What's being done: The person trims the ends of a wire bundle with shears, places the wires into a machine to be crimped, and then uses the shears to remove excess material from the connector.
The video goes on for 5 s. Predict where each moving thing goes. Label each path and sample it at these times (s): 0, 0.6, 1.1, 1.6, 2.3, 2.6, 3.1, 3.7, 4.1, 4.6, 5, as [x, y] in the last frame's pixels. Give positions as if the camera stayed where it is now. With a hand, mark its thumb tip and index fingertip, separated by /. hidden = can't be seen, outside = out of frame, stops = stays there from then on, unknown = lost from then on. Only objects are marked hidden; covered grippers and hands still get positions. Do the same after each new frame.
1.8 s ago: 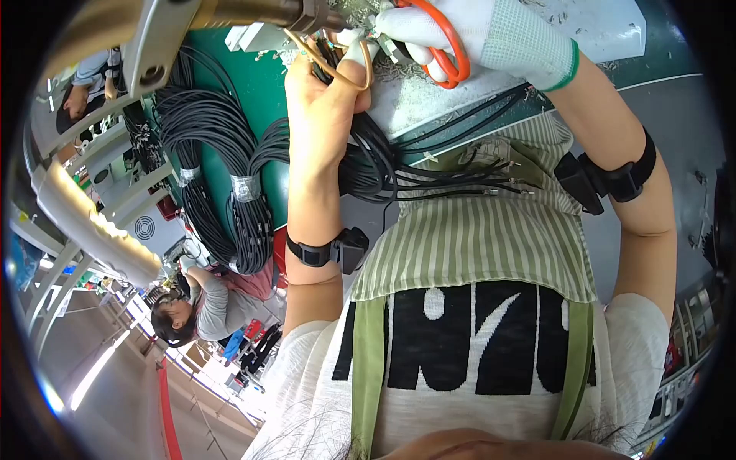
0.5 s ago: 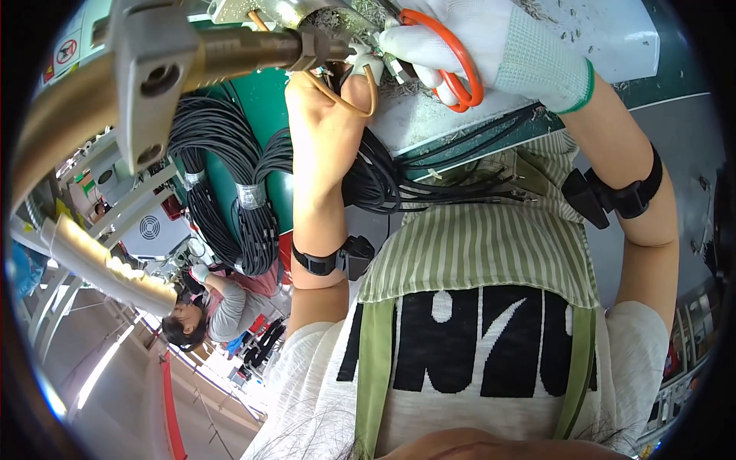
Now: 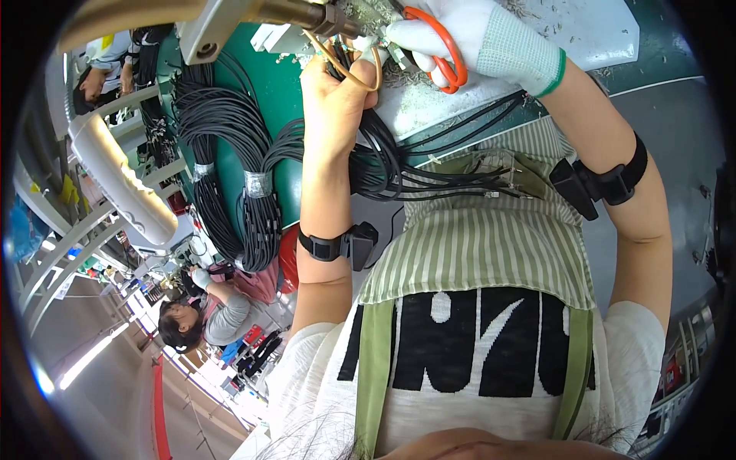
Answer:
orange-handled shears: [434, 43] [445, 23] [502, 76] [497, 86] [526, 17] [486, 15] [465, 30] [446, 45] [450, 34] [492, 44] outside
bundle of black cables with metal connectors: [368, 149] [415, 117] [441, 134] [439, 138] [434, 129] [435, 118] [430, 116] [431, 113] [432, 110] [433, 112] [434, 106]
left hand: [370, 61]/[367, 68] [405, 31]/[385, 29] [443, 92]/[429, 81] [442, 90]/[430, 83] [416, 85]/[403, 77] [422, 80]/[406, 71] [418, 82]/[401, 73] [418, 80]/[402, 71] [418, 78]/[401, 69] stops
right hand: [387, 32]/[410, 55] [425, 11]/[446, 20] [479, 65]/[502, 59] [473, 79]/[497, 66] [512, 5]/outside [500, 15]/outside unknown

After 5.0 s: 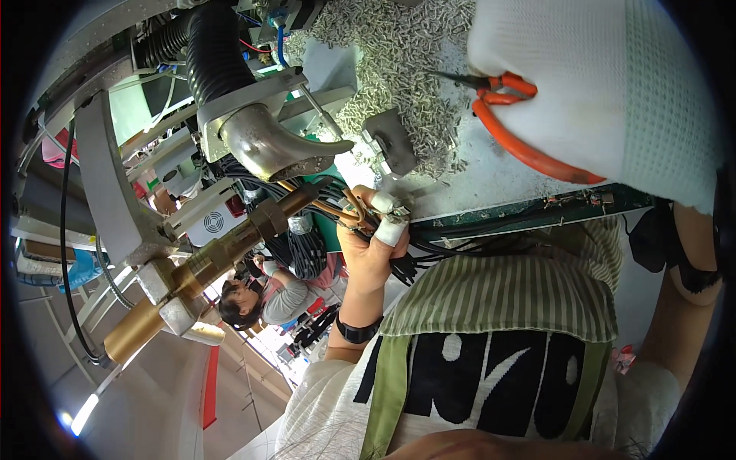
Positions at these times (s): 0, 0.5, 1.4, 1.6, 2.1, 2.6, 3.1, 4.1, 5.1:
orange-handled shears: [499, 106] [494, 103] [399, 279] [371, 276] [363, 268] [355, 262] [358, 265] [371, 259] [384, 337]
bundle of black cables with metal connectors: [401, 259] [403, 263] [341, 313] [339, 297] [337, 279] [331, 276] [314, 264] [309, 240] [351, 321]
left hand: [395, 219]/[381, 206] [397, 221]/[383, 208] [317, 280]/[318, 281] [312, 263]/[314, 266] [317, 249]/[318, 250] [312, 252]/[315, 245] [270, 225]/[260, 203] [255, 196]/[264, 188] [366, 311]/[365, 309]
right hand: [454, 189]/[432, 122] [487, 96]/[485, 70] [379, 281]/[382, 242] [356, 275]/[355, 246] [351, 259]/[355, 236] [351, 254]/[358, 250] [351, 261]/[363, 229] [370, 255]/[377, 238] [359, 324]/[380, 325]

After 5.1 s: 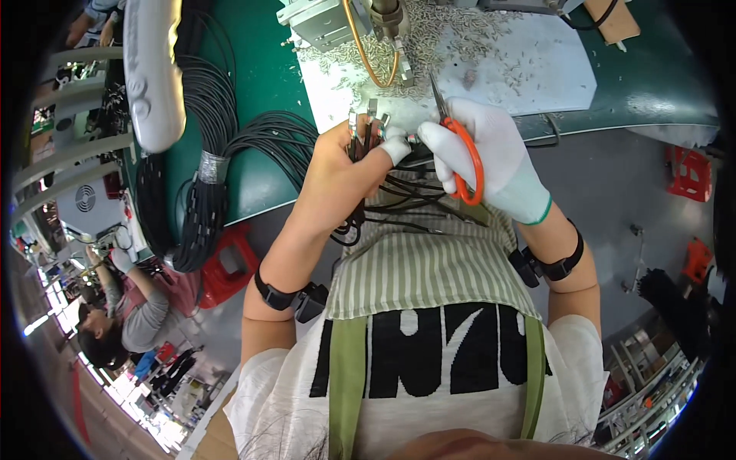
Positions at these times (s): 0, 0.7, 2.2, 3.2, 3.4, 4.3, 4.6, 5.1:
orange-handled shears: [459, 144] [453, 32] [460, 29] [465, 19] [465, 21] [478, 154] [394, 263] [453, 253]
bundle of black cables with metal connectors: [354, 190] [368, 100] [384, 100] [385, 92] [385, 95] [364, 203] [277, 185] [302, 265]
left hand: [401, 149]/[395, 150] [398, 35]/[387, 38] [410, 35]/[405, 41] [401, 33]/[399, 41] [403, 35]/[400, 46] [381, 138]/[387, 142] [227, 78]/[235, 85] [314, 232]/[332, 229]
right hand: [427, 128]/[439, 145] [422, 16]/[429, 33] [433, 15]/[443, 34] [439, 6]/[447, 25] [438, 6]/[446, 25] [453, 149]/[455, 127] [378, 250]/[371, 209] [404, 242]/[387, 204]

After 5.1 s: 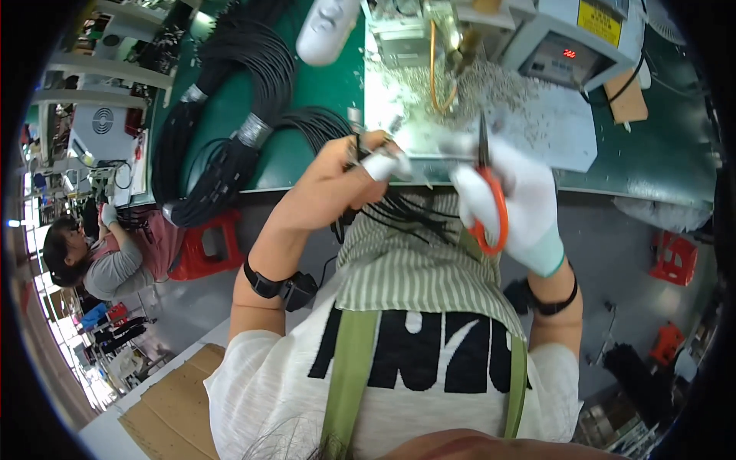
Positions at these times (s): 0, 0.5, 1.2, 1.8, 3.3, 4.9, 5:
orange-handled shears: [490, 193] [532, 180] [565, 175] [530, 186] [487, 183] [308, 301] [318, 298]
bundle of black cables with metal connectors: [362, 190] [423, 178] [499, 166] [482, 149] [440, 149] [241, 298] [248, 300]
left hand: [388, 161]/[397, 167] [470, 204]/[484, 197] [511, 172]/[528, 148] [501, 165]/[504, 146] [466, 152]/[456, 136] [278, 277]/[279, 256] [271, 271]/[273, 256]
right hand: [462, 174]/[449, 155] [508, 163]/[503, 163] [551, 150]/[545, 177] [515, 174]/[519, 170] [485, 170]/[492, 145] [299, 299]/[305, 299] [298, 293]/[304, 293]

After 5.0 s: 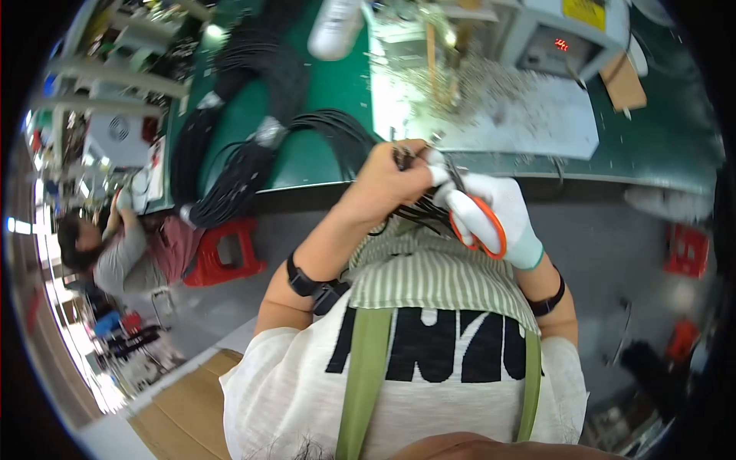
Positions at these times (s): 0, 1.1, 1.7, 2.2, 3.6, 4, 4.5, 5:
orange-handled shears: [474, 213] [595, 164] stops
bundle of black cables with metal connectors: [403, 195] [552, 159] [557, 161] [555, 161] [555, 164] [551, 169] [555, 165] [554, 172]
left hand: [450, 179]/[451, 174] [570, 147]/[566, 145] stops
right hand: [468, 199]/[459, 209] [591, 150]/[588, 161] [594, 150]/[591, 160] [593, 149]/[589, 160] stops

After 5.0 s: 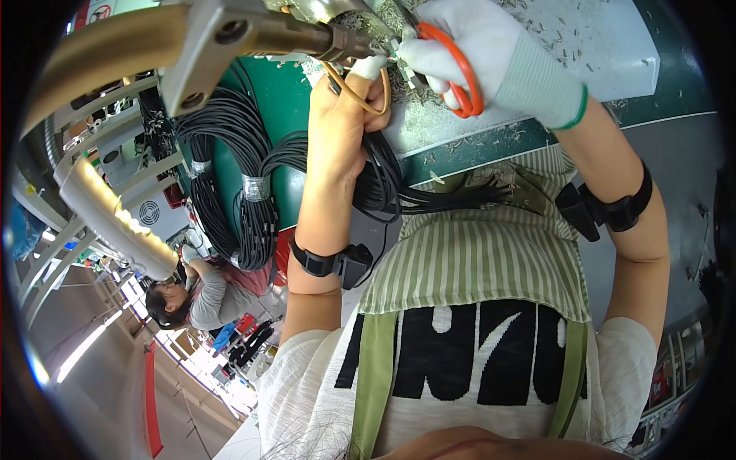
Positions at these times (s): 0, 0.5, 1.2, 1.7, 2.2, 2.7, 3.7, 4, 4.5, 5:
orange-handled shears: [446, 60] [526, 248] [490, 279] [511, 299] [513, 313] [538, 316] [473, 304] [469, 288] [476, 283] [475, 272]
bundle of black cables with metal connectors: [377, 172] [403, 253] [410, 268] [420, 287] [422, 301] [432, 322] [363, 291] [369, 278] [380, 270] [377, 254]
left hand: [367, 67]/[367, 91] [432, 248]/[436, 230] [459, 285]/[466, 235] [453, 303]/[466, 275] [463, 314]/[482, 286] [477, 303]/[479, 309] [413, 282]/[411, 266] [420, 266]/[410, 251] [424, 257]/[409, 244] [426, 232]/[417, 218]
right hand: [400, 57]/[420, 75] [503, 216]/[520, 194] [468, 262]/[485, 244] [479, 285]/[496, 267] [498, 288]/[497, 281] [507, 307]/[514, 324] [451, 280]/[460, 269] [475, 264]/[473, 258] [469, 259]/[471, 244] [440, 265]/[464, 262]

